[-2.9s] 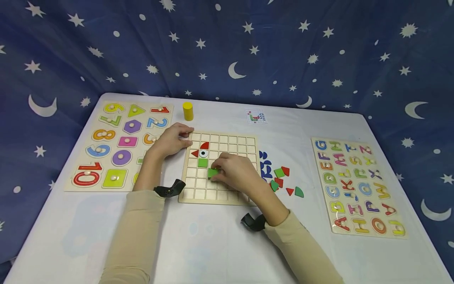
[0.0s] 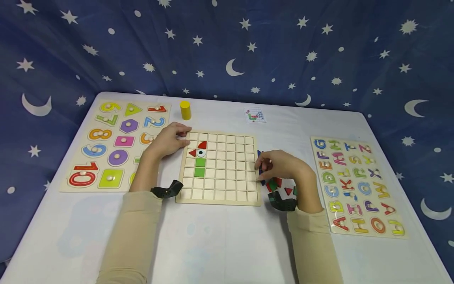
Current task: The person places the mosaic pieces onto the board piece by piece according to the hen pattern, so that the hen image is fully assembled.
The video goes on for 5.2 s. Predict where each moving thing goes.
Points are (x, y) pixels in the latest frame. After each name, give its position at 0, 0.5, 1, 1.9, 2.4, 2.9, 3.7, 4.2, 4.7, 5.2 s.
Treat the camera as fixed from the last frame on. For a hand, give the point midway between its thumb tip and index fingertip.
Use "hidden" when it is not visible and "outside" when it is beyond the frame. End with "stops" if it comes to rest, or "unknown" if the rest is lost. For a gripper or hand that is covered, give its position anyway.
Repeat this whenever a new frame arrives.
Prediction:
green quarter-circle tile: (273, 185) (271, 185) (270, 180) (262, 165) (225, 163) (201, 179) stops
right hand: (256, 174) (272, 181) (271, 178) (263, 165) (225, 163) (201, 177) (199, 181) (199, 181) (199, 184) (202, 183)

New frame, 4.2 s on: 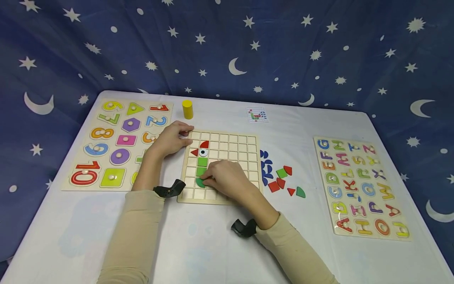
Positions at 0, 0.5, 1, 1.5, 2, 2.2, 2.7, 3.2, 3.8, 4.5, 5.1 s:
light green square tile: (282, 174) (282, 174) (282, 174) (282, 174) (282, 174) (282, 174) (280, 170) (279, 168) (279, 165) (275, 156) (228, 166)
right hand: (201, 181) (201, 183) (204, 183) (236, 162) (280, 168) (282, 171) (280, 168) (278, 169) (278, 166) (274, 155) (227, 164)

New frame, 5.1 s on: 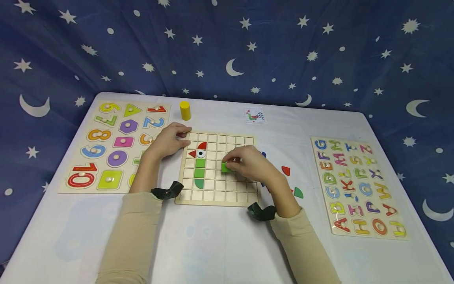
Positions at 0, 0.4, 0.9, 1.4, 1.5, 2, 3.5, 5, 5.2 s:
light green square tile: (226, 167) (210, 180) stops
green quarter-circle tile: (298, 193) (298, 193) (298, 193) (298, 193) (298, 193) (298, 193) (298, 189) (290, 158) (281, 153)
right hand: (225, 165) (207, 177) (208, 181) (209, 183) (209, 184) (210, 184) (290, 166) (291, 158) (279, 152)

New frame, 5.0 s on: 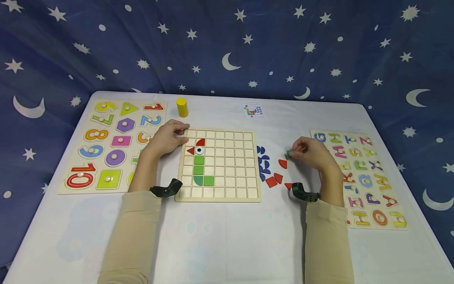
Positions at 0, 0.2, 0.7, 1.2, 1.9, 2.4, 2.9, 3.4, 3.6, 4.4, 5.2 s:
green quarter-circle tile: (289, 153) (279, 148) (226, 171) (218, 181) (218, 181) (217, 181) (215, 181) (220, 180) stops
right hand: (289, 152) (278, 147) (226, 168) (219, 179) (219, 182) (220, 181) (220, 184) (225, 181) (224, 179) (225, 175) (286, 171)

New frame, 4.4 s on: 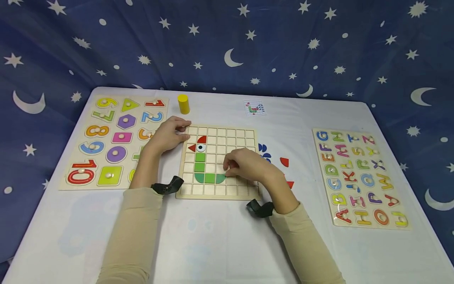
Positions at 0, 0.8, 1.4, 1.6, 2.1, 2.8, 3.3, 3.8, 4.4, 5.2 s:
red triangle tile: (291, 184) (291, 184) (290, 185) (292, 184) (294, 175) (291, 158) (289, 152) (288, 151) (241, 158) (209, 189)
right hand: (226, 173) (287, 170) (287, 170) (288, 170) (290, 163) (288, 158) (286, 153) (286, 153) (243, 158) (208, 188)

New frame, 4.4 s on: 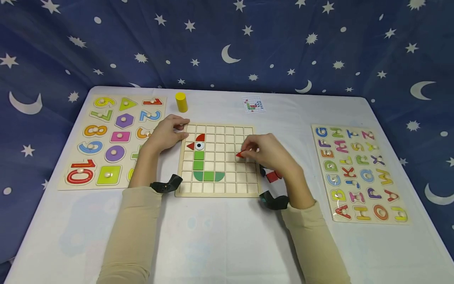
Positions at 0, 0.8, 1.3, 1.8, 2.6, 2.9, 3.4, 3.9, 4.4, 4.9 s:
red triangle tile: (240, 155) (208, 187) stops
red quarter-circle tile: (284, 158) (284, 158) (284, 158) (284, 158) (283, 158) (282, 155) (279, 151) (227, 149) (211, 162) (209, 165)
right hand: (241, 155) (207, 186) (207, 187) (209, 186) (281, 158) (280, 158) (277, 152) (227, 149) (209, 160) (209, 162)

